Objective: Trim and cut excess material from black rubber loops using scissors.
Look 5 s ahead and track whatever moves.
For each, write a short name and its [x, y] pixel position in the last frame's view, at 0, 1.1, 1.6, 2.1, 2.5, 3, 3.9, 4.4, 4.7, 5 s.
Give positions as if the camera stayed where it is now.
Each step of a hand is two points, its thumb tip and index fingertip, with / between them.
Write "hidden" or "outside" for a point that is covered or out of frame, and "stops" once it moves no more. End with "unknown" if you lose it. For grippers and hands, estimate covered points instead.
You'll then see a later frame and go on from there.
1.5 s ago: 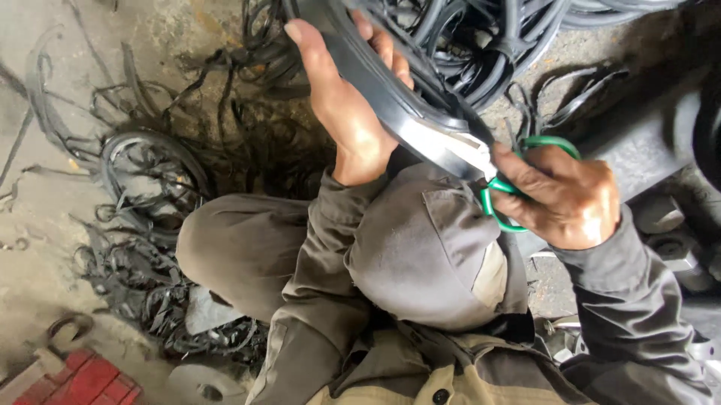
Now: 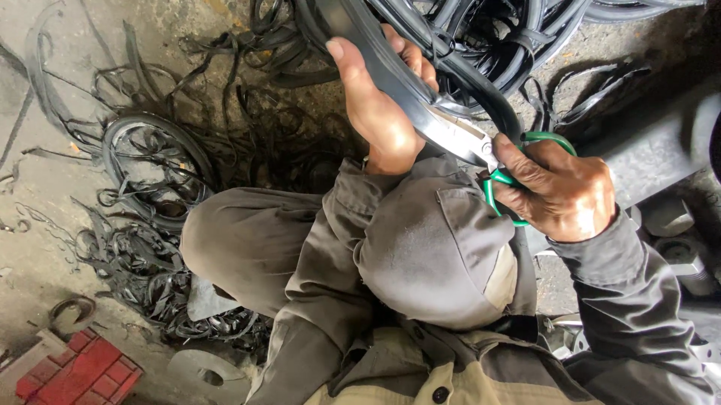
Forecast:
green-handled scissors: [493, 158] [532, 133] [515, 126] [494, 118] [474, 110] [478, 122] [474, 124] [470, 119] [464, 106] [461, 94]
black rubber loop: [408, 79] [467, 35] [436, 41] [442, 21] [343, 25] [374, 20] [383, 30] [391, 23] [402, 22] [409, 20]
left hand: [326, 54]/[393, 40] [450, 49]/[461, 45] outside outside [249, 2]/outside outside [294, 6]/outside [309, 7]/[383, 2] [328, 13]/outside [345, 11]/[402, 1]
right hand: [488, 188]/[497, 140] [528, 168]/[529, 129] unknown

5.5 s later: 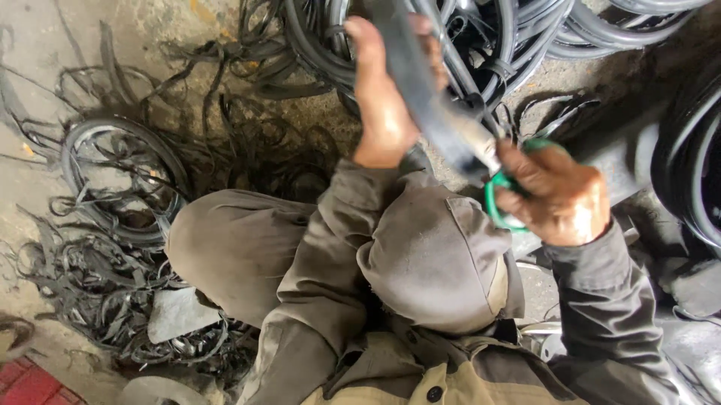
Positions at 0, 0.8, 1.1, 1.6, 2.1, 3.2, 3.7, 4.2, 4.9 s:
green-handled scissors: [493, 160] [490, 164] [490, 164] [487, 161] [479, 148] [508, 151] [499, 168] [487, 161] [483, 158]
black rubber loop: [430, 77] [400, 70] [404, 70] [413, 72] [418, 68] [443, 73] [403, 64] [407, 71] [417, 70]
left hand: [355, 41]/[426, 34] [308, 46]/[381, 30] [313, 52]/[387, 40] [327, 52]/[398, 44] [348, 53]/[411, 46] [356, 30]/[434, 30] [310, 40]/[394, 33] [317, 50]/[393, 44] [336, 49]/[406, 47]
right hand: [490, 183]/[504, 142] [495, 188]/[500, 148] [487, 196]/[496, 152] [479, 197]/[493, 148] [476, 183]/[490, 134] [504, 178]/[521, 133] [504, 184]/[509, 145] [484, 192]/[492, 145] [476, 195]/[490, 147]

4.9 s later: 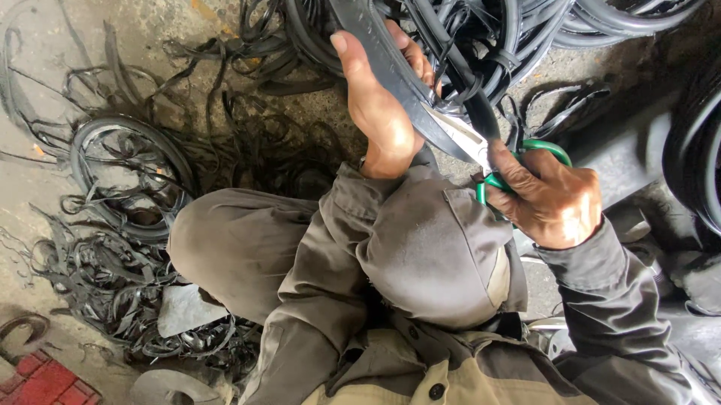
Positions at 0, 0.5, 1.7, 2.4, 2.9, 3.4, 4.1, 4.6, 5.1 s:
green-handled scissors: [486, 156] [482, 146] [502, 138] [512, 172] [482, 143] [480, 139] [481, 131] [475, 116] [475, 108]
black rubber loop: [415, 68] [426, 63] [441, 67] [399, 64] [387, 55] [391, 56] [412, 50] [426, 47] [433, 45]
left hand: [330, 49]/[403, 44] [353, 52]/[414, 43] [330, 5]/outside [289, 21]/[384, 34] [281, 29]/[351, 31] [293, 37]/[364, 31] [329, 38]/[395, 34] [354, 41]/[411, 35] [378, 47]/[427, 38]
right hand: [479, 194]/[493, 145] [481, 183]/[492, 133] [500, 171]/[514, 121] [516, 187]/[521, 157] [484, 171]/[490, 125] [477, 174]/[482, 125] [477, 166]/[487, 117] [476, 156]/[485, 104] [474, 149]/[485, 97]

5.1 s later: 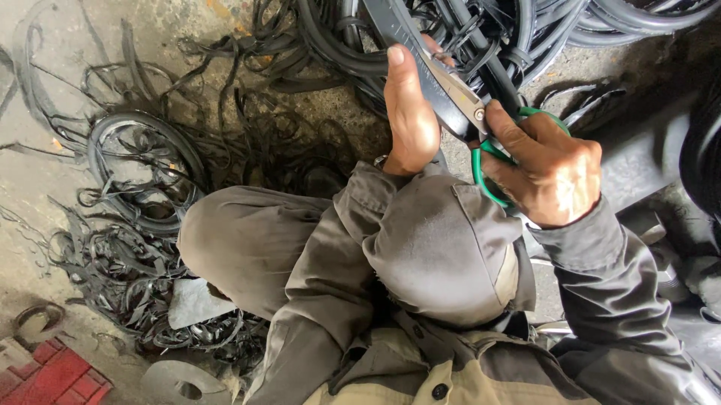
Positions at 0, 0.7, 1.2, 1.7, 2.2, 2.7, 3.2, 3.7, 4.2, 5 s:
green-handled scissors: [480, 117] [501, 149] [511, 159] [500, 156] [496, 146] [486, 126] [477, 105] [503, 122] [518, 144] [503, 153]
black rubber loop: [439, 54] [433, 71] [435, 72] [441, 70] [443, 68] [441, 61] [446, 50] [445, 56] [410, 68] [416, 65]
left hand: [385, 56]/[434, 47] [347, 32]/[422, 38] [332, 44]/[412, 39] [348, 51]/[426, 39] [356, 56]/[432, 42] [370, 60]/[444, 44] [393, 60]/[450, 46] [367, 35]/[441, 20] [317, 23]/[401, 22] [335, 35]/[404, 26]
right hand: [478, 157]/[490, 106] [511, 171]/[509, 129] [518, 182]/[518, 138] [488, 190]/[507, 135] [485, 184]/[506, 128] [476, 162]/[495, 109] [473, 147]/[492, 85] [498, 152]/[520, 98] [518, 167]/[530, 120] [499, 177]/[513, 131]

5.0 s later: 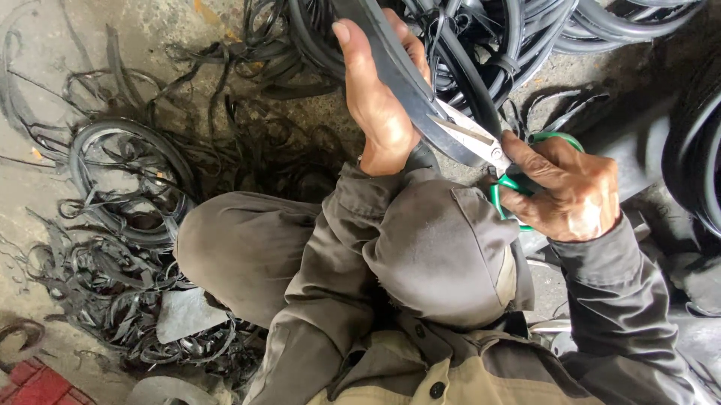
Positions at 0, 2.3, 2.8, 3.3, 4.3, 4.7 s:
green-handled scissors: [498, 156] hidden hidden [597, 91] [506, 177] [501, 173]
black rubber loop: [415, 70] outside [482, 37] [493, 58] [432, 102] [434, 101]
left hand: [336, 39]/[402, 32] [536, 31]/[499, 28] [449, 31]/[491, 14] [409, 16]/[487, 4] [343, 77]/[407, 65] [355, 78]/[416, 64]

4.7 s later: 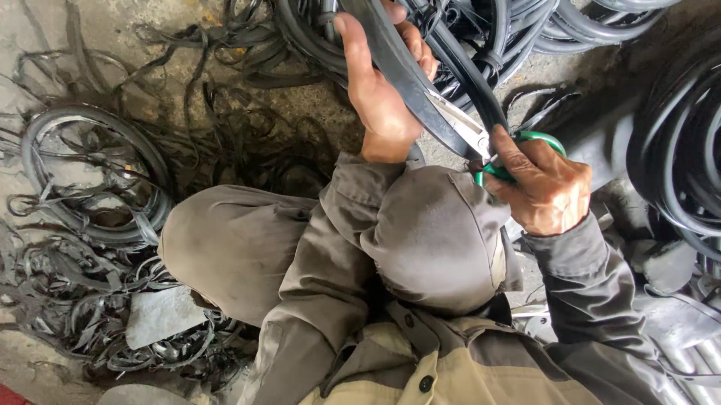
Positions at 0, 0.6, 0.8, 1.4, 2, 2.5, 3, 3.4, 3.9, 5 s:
green-handled scissors: [484, 144] [478, 137] [475, 129] [489, 124] [505, 152] [488, 147] [484, 143] [483, 131] [491, 109] [489, 148]
black rubber loop: [421, 65] [426, 66] [428, 63] [415, 66] [430, 57] [420, 64] [424, 66] [436, 63] [444, 58] [403, 48]
left hand: [339, 37]/[403, 25] [353, 39]/[415, 34] [361, 39]/[420, 37] [331, 2]/[411, 6] [329, 26]/[400, 11] [334, 33]/[407, 21] [343, 35]/[410, 25] [363, 40]/[424, 37] [397, 41]/[448, 36] [312, 3]/outside
right hand: [483, 177]/[497, 129] [473, 173]/[492, 123] [469, 165]/[489, 114] [482, 154]/[503, 114] [510, 177]/[518, 132] [477, 180]/[502, 129] [477, 177]/[499, 127] [476, 168]/[499, 115] [476, 151]/[505, 92] [491, 167]/[505, 123]

